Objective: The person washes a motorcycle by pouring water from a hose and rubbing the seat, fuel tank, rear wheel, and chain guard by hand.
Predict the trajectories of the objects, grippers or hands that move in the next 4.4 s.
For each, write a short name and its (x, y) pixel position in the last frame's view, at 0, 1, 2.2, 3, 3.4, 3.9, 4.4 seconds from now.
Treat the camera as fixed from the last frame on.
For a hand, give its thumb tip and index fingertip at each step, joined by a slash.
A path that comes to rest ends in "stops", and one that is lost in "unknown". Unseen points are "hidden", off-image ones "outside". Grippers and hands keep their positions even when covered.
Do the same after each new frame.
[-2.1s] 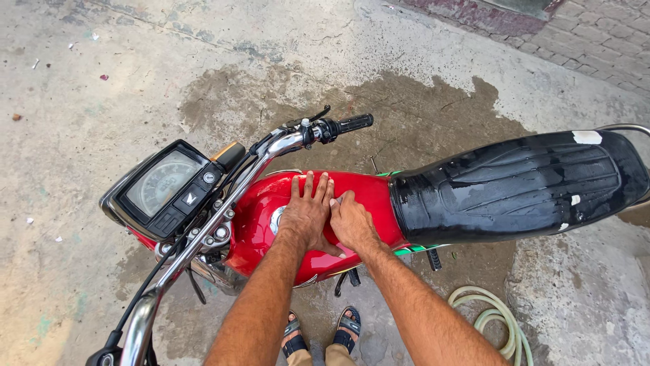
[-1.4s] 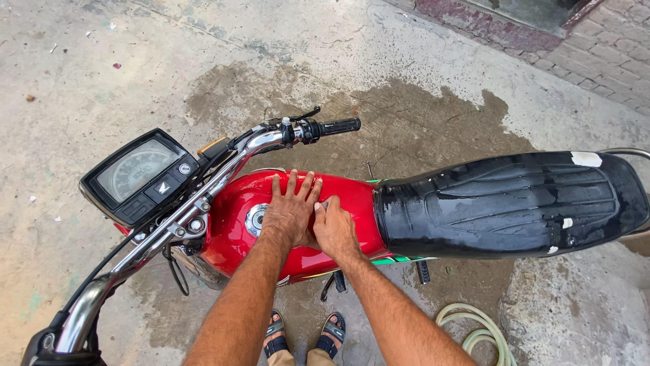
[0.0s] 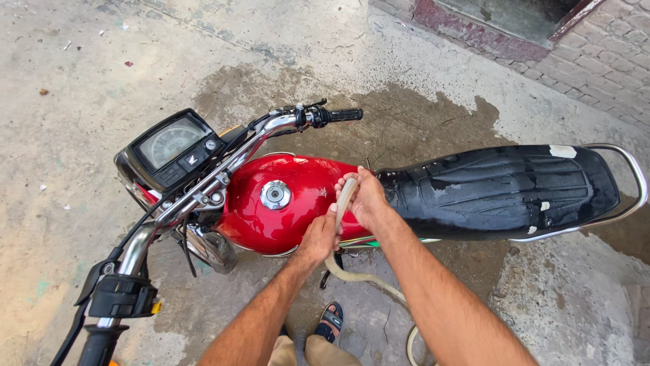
pale green water hose: (366, 278) (338, 304) (310, 299) (425, 335) (434, 338) (434, 338) (420, 321)
left hand: (331, 204)/(339, 233) (312, 221)/(307, 258) (270, 223)/(288, 248) (258, 255)/(235, 207) (250, 247)/(266, 211) (270, 225)/(279, 203) (278, 204)/(271, 165)
right hand: (358, 169)/(348, 176) (324, 171)/(328, 182) (279, 198)/(266, 211) (264, 233)/(274, 237) (300, 235)/(308, 240) (307, 220)/(313, 224) (268, 193)/(277, 199)

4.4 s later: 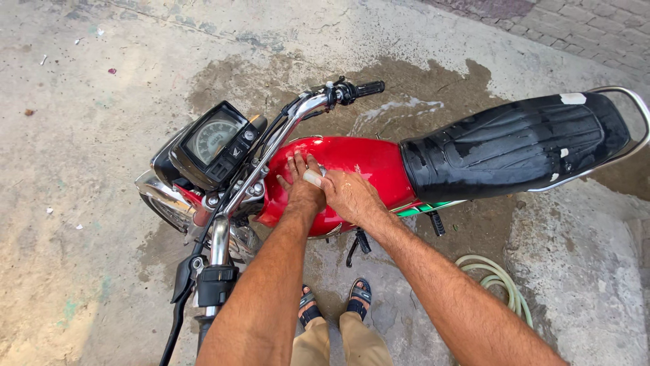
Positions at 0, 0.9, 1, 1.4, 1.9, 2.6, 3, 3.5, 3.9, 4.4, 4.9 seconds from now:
pale green water hose: (494, 274) (511, 271) (512, 268) (532, 263) (539, 255) (555, 244) (515, 257) (561, 229) (562, 226) (569, 224) (589, 236)
left hand: (320, 193)/(307, 156) (334, 192)/(339, 161) (331, 192)/(340, 161) (356, 201)/(352, 154) (373, 218)/(371, 154) (414, 192)/(401, 148) (445, 177)/(429, 141) (445, 185)/(438, 138) (443, 189)/(442, 138) (455, 169)/(442, 139) (475, 171)/(457, 132)
right hand: (324, 181)/(329, 186) (371, 180)/(375, 184) (373, 181)/(378, 186) (398, 175)/(402, 185) (428, 177)/(430, 186) (459, 176)/(454, 162) (471, 164)/(470, 169) (465, 160)/(467, 169) (465, 160)/(467, 168) (467, 160)/(469, 168) (491, 168)/(493, 174)

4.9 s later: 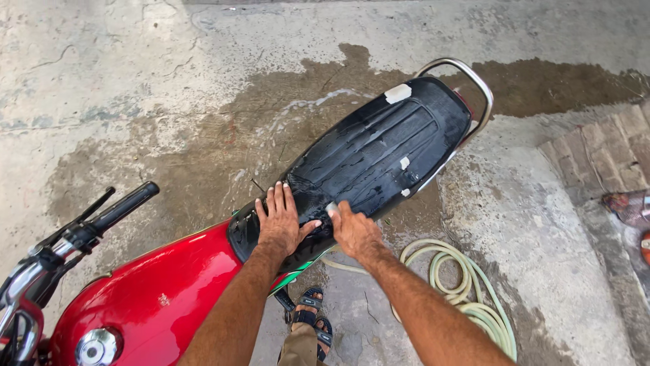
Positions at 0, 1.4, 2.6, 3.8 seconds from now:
pale green water hose: (452, 256) (469, 214) (509, 221) (478, 231)
left hand: (320, 221)/(284, 183) (376, 191)/(359, 138) (416, 181)/(387, 132) (416, 183)/(413, 148)
right hand: (333, 213)/(343, 213) (377, 170)/(398, 167) (423, 172)/(428, 179) (452, 179)/(449, 183)

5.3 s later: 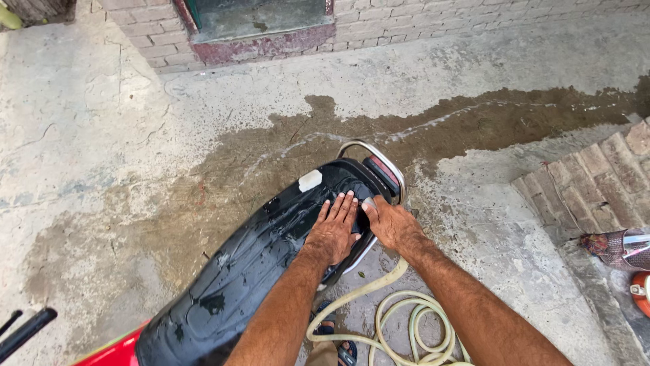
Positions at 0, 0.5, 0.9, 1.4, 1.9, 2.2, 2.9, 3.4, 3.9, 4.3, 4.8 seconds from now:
pale green water hose: (398, 299) (391, 282) (422, 321) (424, 303) (457, 259) (475, 259) (482, 246) (476, 242) (475, 246) (470, 261) (461, 285)
left hand: (355, 236)/(353, 201) (359, 228)/(348, 173) (358, 221)/(336, 167) (360, 214)/(336, 169) (384, 187)/(363, 156) (410, 190)/(402, 169) (405, 161)/(385, 143) (415, 182)/(405, 148) (418, 194)/(407, 152) (417, 190)/(409, 153) (418, 197)/(408, 152)
right hand: (367, 207)/(375, 208) (350, 187)/(360, 186) (350, 185)/(361, 186) (359, 187)/(369, 186) (409, 173)/(414, 172) (411, 173)/(415, 169) (416, 170)/(414, 165) (416, 176)/(420, 178) (413, 180)/(422, 187) (413, 186)/(424, 192) (416, 196)/(422, 189)

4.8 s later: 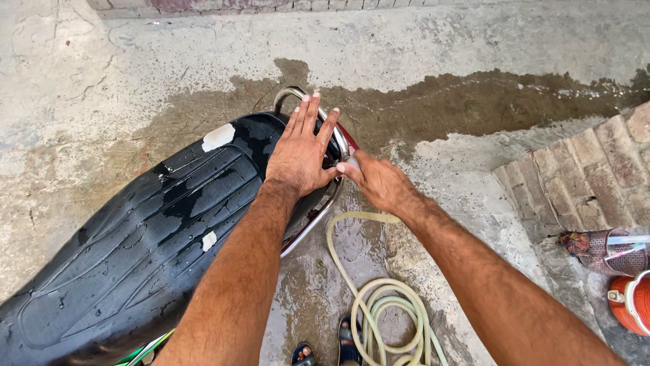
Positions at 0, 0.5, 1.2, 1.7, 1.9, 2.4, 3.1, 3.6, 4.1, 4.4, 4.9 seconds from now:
pale green water hose: (384, 289) (384, 300) (379, 311) (378, 312) (376, 313) (374, 318) (345, 341) (325, 364) outside (345, 337) (346, 309)
left hand: (344, 169)/(335, 106) (347, 188)/(330, 135) (344, 166)/(335, 140) (353, 186)/(352, 170) (344, 201)/(346, 173) (324, 236)/(330, 213) (270, 287)/(278, 253) (253, 317)/(257, 287) (259, 275)/(272, 239) (281, 226)/(271, 176) (286, 213)/(267, 149)
right hand: (341, 167)/(357, 161) (348, 180)/(354, 173) (351, 168)/(359, 178) (351, 185)/(363, 192) (348, 190)/(361, 196) (337, 208)/(350, 206) (288, 266)/(296, 247) (248, 301)/(262, 286) (276, 230)/(297, 218) (292, 181)/(308, 168) (285, 168)/(309, 160)

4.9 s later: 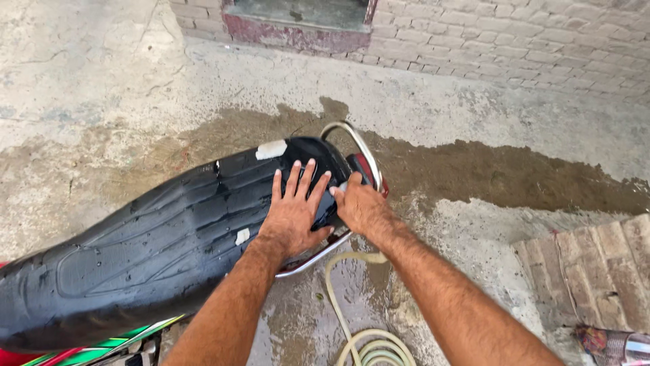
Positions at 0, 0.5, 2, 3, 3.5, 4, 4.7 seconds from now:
pale green water hose: (366, 336) (387, 317) (390, 290) (440, 283) (460, 277) (466, 286) (452, 300)
left hand: (328, 229)/(326, 169) (334, 222)/(329, 167) (333, 214)/(329, 166) (373, 179)/(360, 151) (375, 187)/(370, 150) (380, 191)/(376, 156) (348, 205)/(347, 180)
right hand: (335, 188)/(356, 188) (336, 185)/(354, 185) (342, 182)/(359, 185) (394, 156)/(396, 164) (385, 156)/(389, 167) (385, 164)/(390, 177) (353, 164)/(359, 180)

